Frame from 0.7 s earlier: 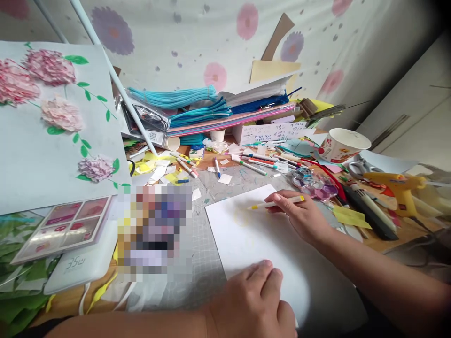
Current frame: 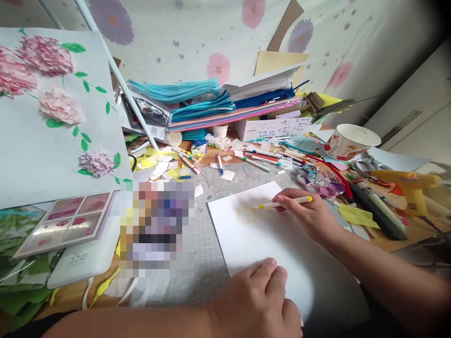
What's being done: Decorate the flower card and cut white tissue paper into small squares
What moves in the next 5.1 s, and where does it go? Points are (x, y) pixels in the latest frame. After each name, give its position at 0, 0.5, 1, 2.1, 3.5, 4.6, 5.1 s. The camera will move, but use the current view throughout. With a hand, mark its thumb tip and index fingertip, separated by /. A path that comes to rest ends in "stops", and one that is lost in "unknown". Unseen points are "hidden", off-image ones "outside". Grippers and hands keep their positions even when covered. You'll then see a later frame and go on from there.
white paper sheet with yellow circles: (278, 246) (279, 245) (276, 244) (277, 239) (283, 252) (251, 234) (254, 230)
white and yellow marker: (283, 203) (287, 218) (300, 208) (301, 254) (332, 232) (312, 261) (330, 244)
left hand: (299, 319)/(277, 311) (298, 318)/(277, 312) (295, 313)/(278, 313) (306, 329)/(282, 324) (305, 337)/(283, 322) outside/(295, 337) outside/(285, 337)
right hand: (276, 197)/(275, 207) (277, 211)/(277, 223) (295, 201)/(288, 209) (290, 254)/(286, 252) (321, 237)/(312, 227) (302, 309)/(297, 259) (314, 235)/(310, 237)

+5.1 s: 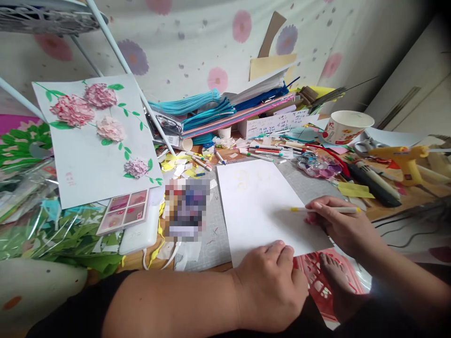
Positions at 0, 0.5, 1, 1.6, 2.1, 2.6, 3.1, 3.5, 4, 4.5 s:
white and yellow marker: (324, 209) (332, 216) (328, 218) (326, 226) (327, 217) (326, 227) (361, 207) (338, 223) (316, 215) (331, 223)
right hand: (311, 204)/(309, 207) (317, 210)/(325, 217) (311, 213)/(320, 220) (309, 222)/(318, 230) (311, 212)/(320, 220) (309, 224)/(320, 232) (342, 201)/(352, 209) (321, 217)/(330, 226) (301, 211)/(310, 217) (315, 219)/(324, 225)

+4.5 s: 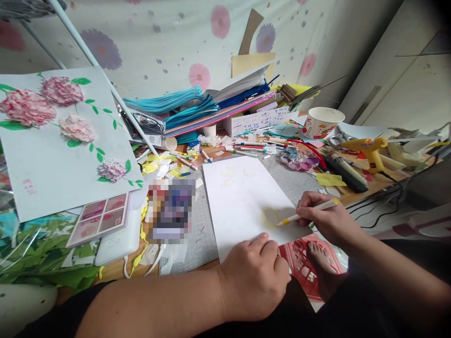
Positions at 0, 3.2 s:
white paper sheet with yellow circles: (248, 202) (281, 218)
left hand: (288, 278)/(277, 270) (251, 242)/(277, 226)
right hand: (295, 209)/(303, 215) (352, 231)/(310, 204)

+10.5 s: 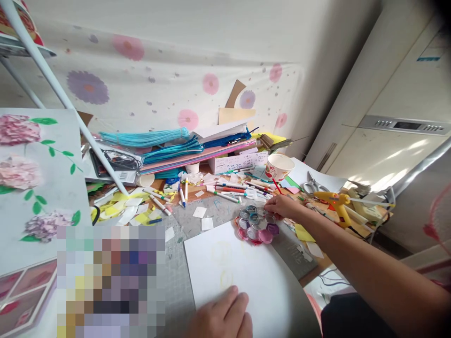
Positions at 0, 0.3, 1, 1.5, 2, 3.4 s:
white paper sheet with yellow circles: (243, 280) (245, 286) (251, 291) (246, 286) (241, 267) (254, 308)
flower-shaped paint palette: (256, 224) (253, 227) (246, 225) (239, 225) (294, 187) (288, 192)
left hand: (239, 319)/(245, 322) outside/(247, 321) (226, 272)/(232, 258) (226, 274)/(233, 260) (226, 289)/(237, 276) outside
right hand: (262, 209)/(263, 211) (257, 212)/(258, 213) (256, 212)/(256, 215) (251, 212)/(251, 213) (303, 179)/(303, 179) (314, 252)/(324, 255)

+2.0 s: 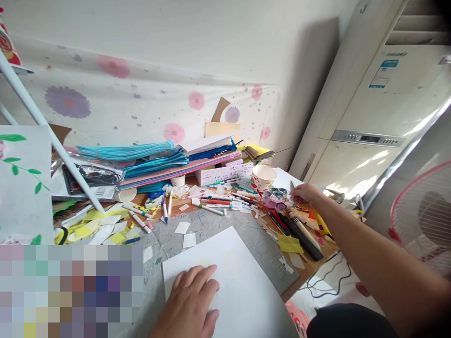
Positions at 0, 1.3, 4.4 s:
white paper sheet with yellow circles: (224, 286) (234, 333) (235, 187)
left hand: (206, 314)/(219, 297) outside (196, 305)/(196, 309)
right hand: (285, 189)/(285, 190) (295, 265)/(305, 266) (240, 194)/(238, 194)

